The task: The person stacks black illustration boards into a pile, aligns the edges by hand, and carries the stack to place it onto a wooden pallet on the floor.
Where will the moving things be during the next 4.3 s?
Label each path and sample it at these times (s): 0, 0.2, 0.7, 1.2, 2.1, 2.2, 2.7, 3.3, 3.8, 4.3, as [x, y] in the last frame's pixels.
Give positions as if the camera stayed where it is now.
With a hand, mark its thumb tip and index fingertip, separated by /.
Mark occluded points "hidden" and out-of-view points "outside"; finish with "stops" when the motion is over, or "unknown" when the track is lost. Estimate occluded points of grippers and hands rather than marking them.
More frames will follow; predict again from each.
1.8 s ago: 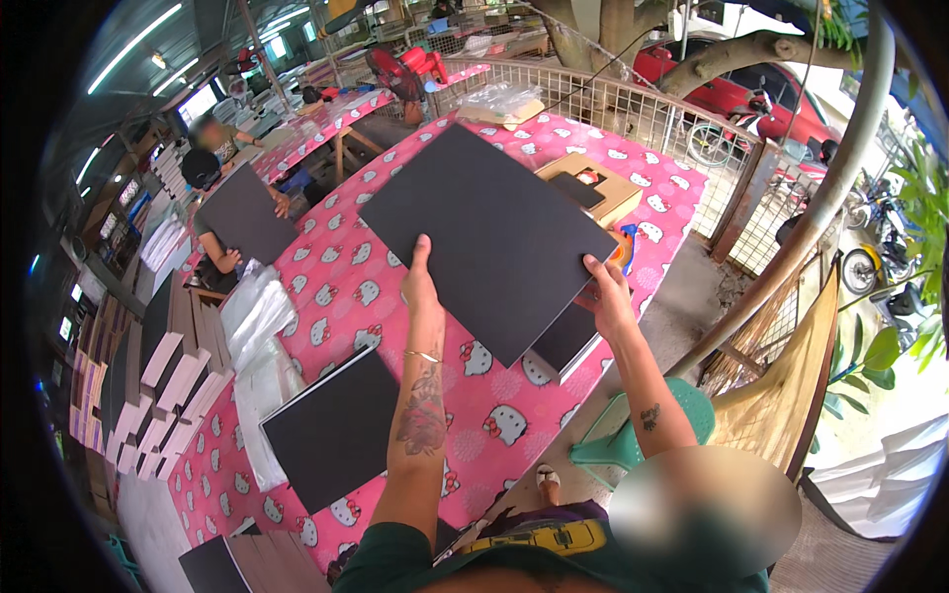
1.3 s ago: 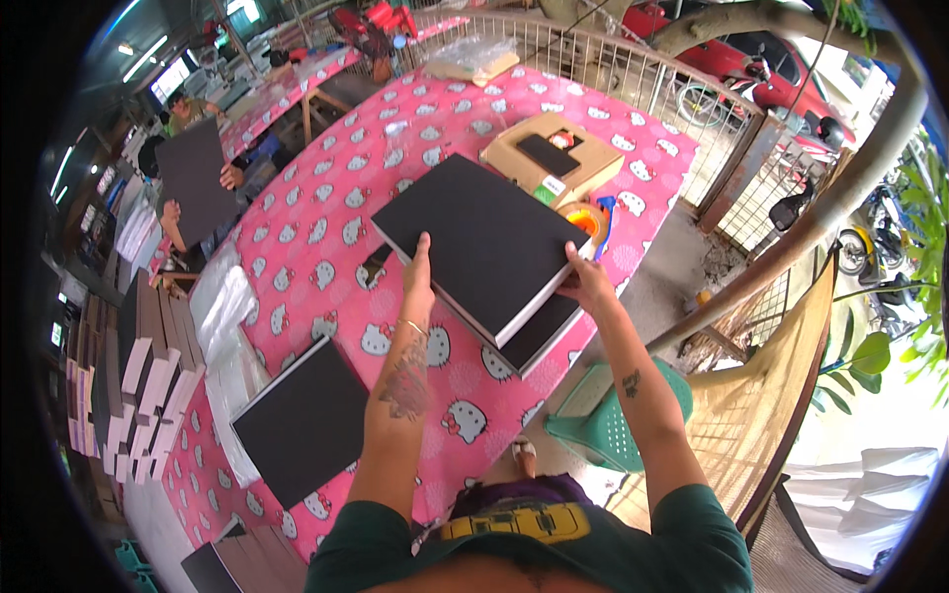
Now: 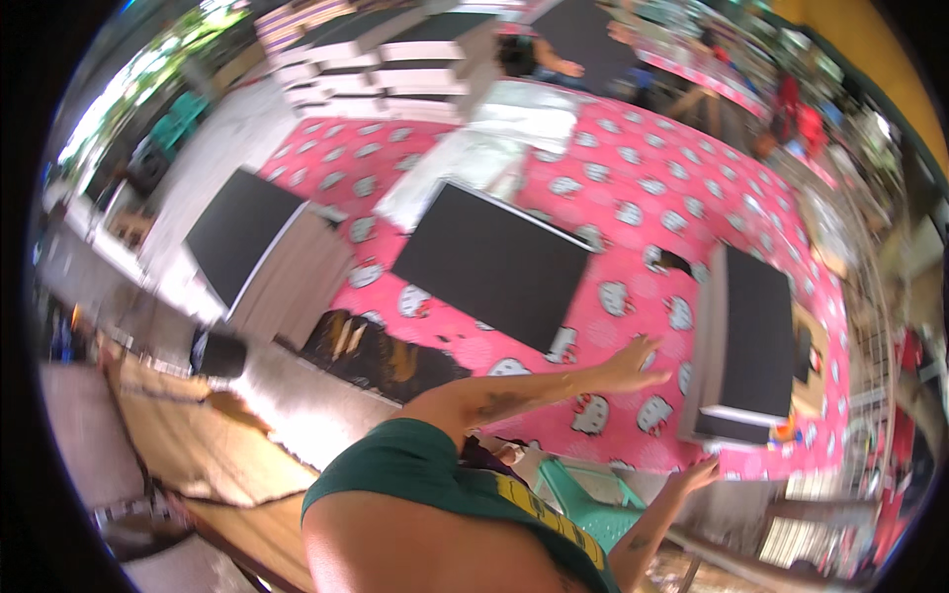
thick stack of black illustration boards: [245, 233] [245, 233] [245, 233] [213, 247] [404, 335] [438, 333] [442, 351] [445, 361] [461, 345] [435, 352]
left hand: [666, 372]/[658, 336] [469, 328]/[467, 290] [155, 234]/[166, 236] [174, 285]/[202, 286] [307, 346]/[320, 287] [335, 348]/[352, 293] [347, 382]/[354, 344] [405, 395]/[452, 330] [406, 381]/[450, 318] [403, 385]/[443, 320]
right hand: [718, 455]/[716, 452] [590, 381]/[593, 372] [314, 244]/[334, 252] [311, 211]/[316, 222] [563, 380]/[591, 322] [573, 411]/[614, 348] [539, 444]/[570, 384] [509, 439]/[571, 373] [509, 414]/[577, 330] [623, 334]/[643, 261]

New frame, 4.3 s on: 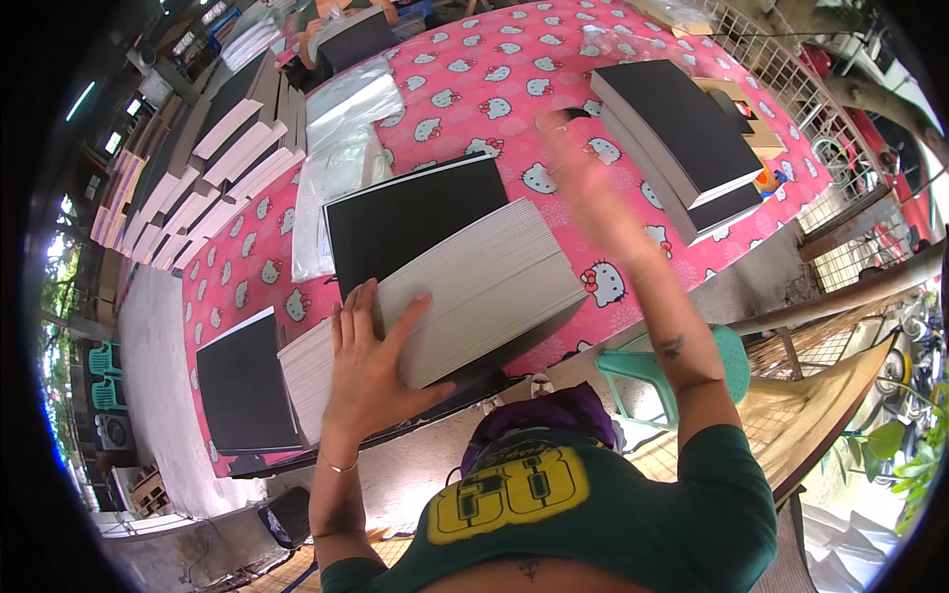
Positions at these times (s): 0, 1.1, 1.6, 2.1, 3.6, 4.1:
thick stack of black illustration boards: [442, 319] [467, 300] [471, 297] [468, 294] [465, 296] [462, 299]
right hand: [587, 171]/[551, 112] [582, 322]/[594, 303] [585, 330]/[593, 302] [584, 327]/[597, 291] [584, 326]/[590, 295] [583, 317]/[589, 278]

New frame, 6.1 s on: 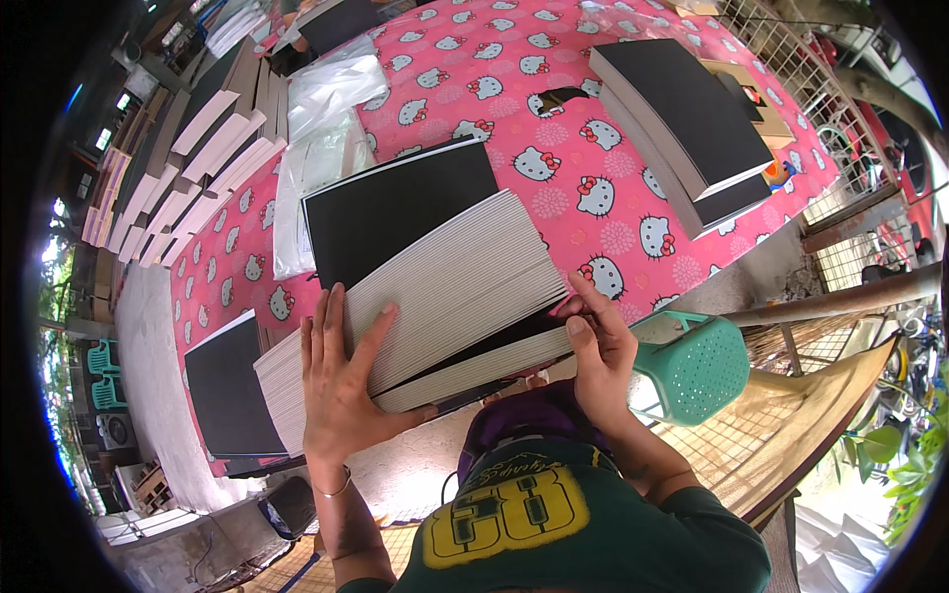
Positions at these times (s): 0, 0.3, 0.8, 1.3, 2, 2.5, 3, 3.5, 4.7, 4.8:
thick stack of black illustration boards: [430, 317] [431, 318] [431, 319] [430, 318] [431, 319] [429, 320] [430, 326] [421, 382] [445, 363] [440, 364]
right hand: [569, 321]/[571, 276] [567, 321]/[566, 276] [572, 313]/[572, 295] [567, 314]/[562, 269] [569, 315]/[564, 283] [569, 316]/[557, 256] [565, 312]/[560, 267] [566, 307]/[552, 265] [565, 351]/[554, 268] [559, 357]/[547, 268]

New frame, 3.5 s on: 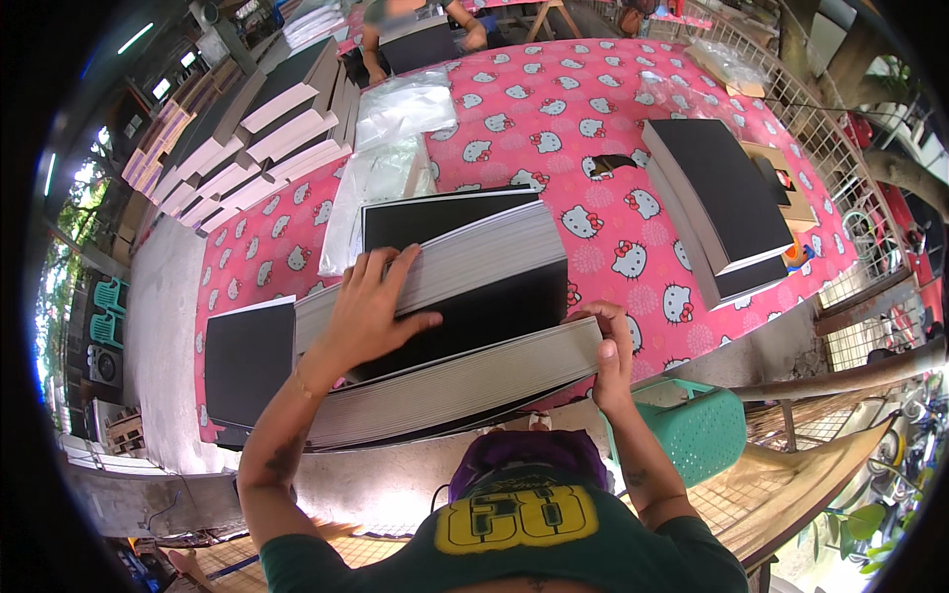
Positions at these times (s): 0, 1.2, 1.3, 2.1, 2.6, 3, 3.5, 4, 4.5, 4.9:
thick stack of black illustration boards: [457, 391] [473, 384] [467, 384] [706, 214] [740, 205] stops
stack of black illustration boards: [452, 282] [455, 276] [455, 276] [455, 276] [455, 276] [455, 276] [458, 283] [432, 318] [463, 358] [473, 369]
left hand: [434, 319]/[414, 244] [380, 454]/[362, 416] [384, 439]/[372, 415] [672, 115]/[626, 103] [729, 128]/[705, 111] [656, 95]/[643, 86] [364, 285]/[367, 292] [363, 372]/[342, 328] [355, 406]/[325, 344] [339, 422]/[294, 336]
right hand: [597, 347]/[588, 312] [587, 386]/[587, 316] [582, 391]/[582, 315] [813, 275]/[773, 270] [807, 253]/[784, 253] [794, 306]/[762, 299] [517, 202]/[520, 216] [568, 305]/[578, 241] [581, 368]/[604, 285] [568, 383]/[596, 295]

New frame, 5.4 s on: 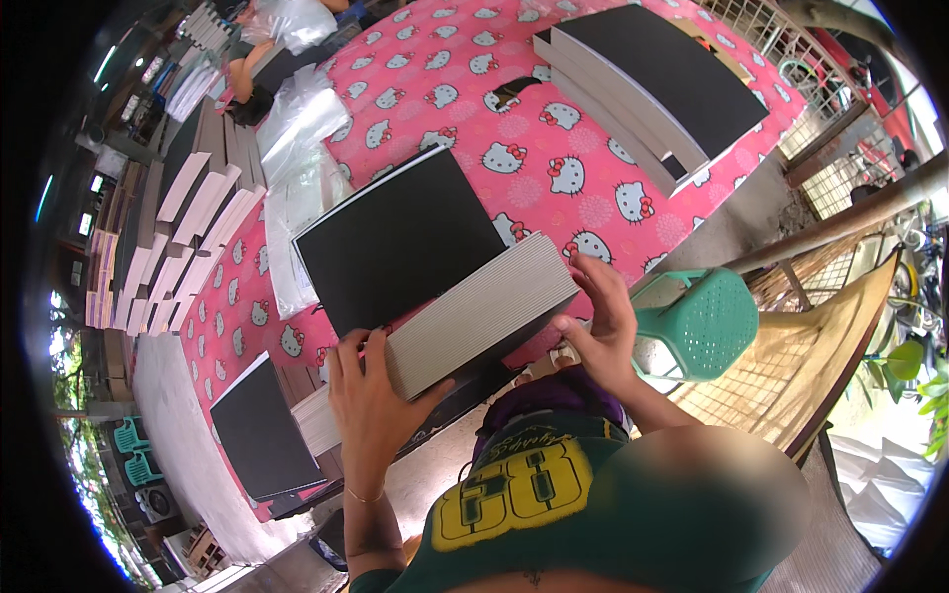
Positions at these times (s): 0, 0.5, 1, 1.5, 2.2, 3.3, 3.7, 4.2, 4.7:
stack of black illustration boards: [448, 334] [470, 307] [468, 305] [469, 307] [466, 308] [460, 312] stops
right hand: [546, 323]/[573, 259] [569, 307]/[574, 282] [571, 311]/[576, 288] [570, 312]/[575, 289] [573, 316]/[583, 290] [578, 307]/[579, 285] [569, 306]/[574, 267] [569, 306]/[569, 263] [570, 306]/[574, 279]

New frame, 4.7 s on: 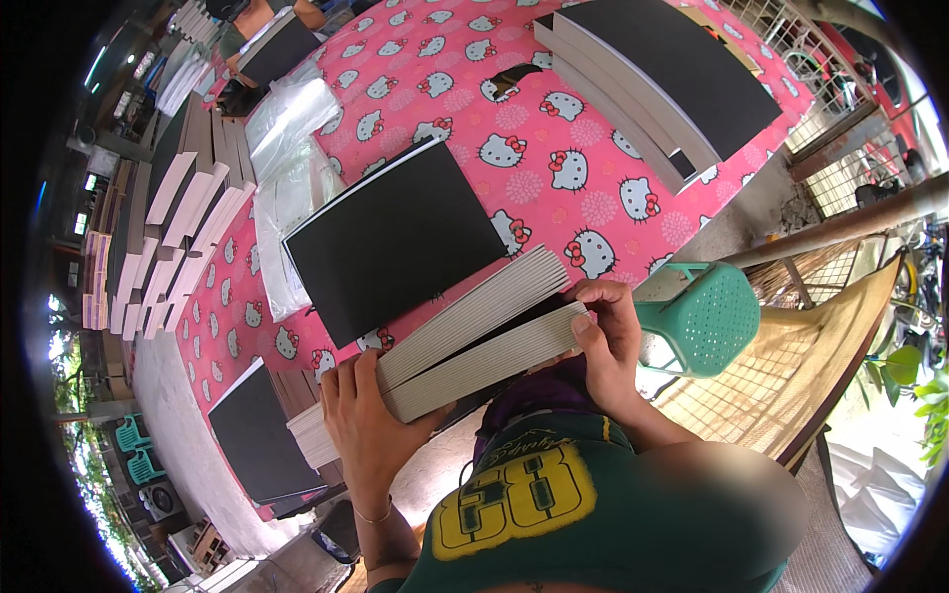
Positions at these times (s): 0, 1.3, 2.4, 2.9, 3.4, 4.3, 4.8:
stack of black illustration boards: [455, 344] [455, 344] [455, 352] [442, 359] [434, 364] outside [665, 36]
left hand: [440, 404]/[376, 353] [439, 404]/[376, 351] [441, 404]/[378, 352] [447, 399]/[362, 320] [454, 407]/[384, 348] outside [636, 9]/[611, 29]
right hand: [576, 321]/[580, 293] [576, 321]/[572, 269] [578, 323]/[562, 254] [572, 307]/[558, 262] [581, 316]/[551, 250] [789, 58]/[756, 55] [744, 60]/[731, 77]

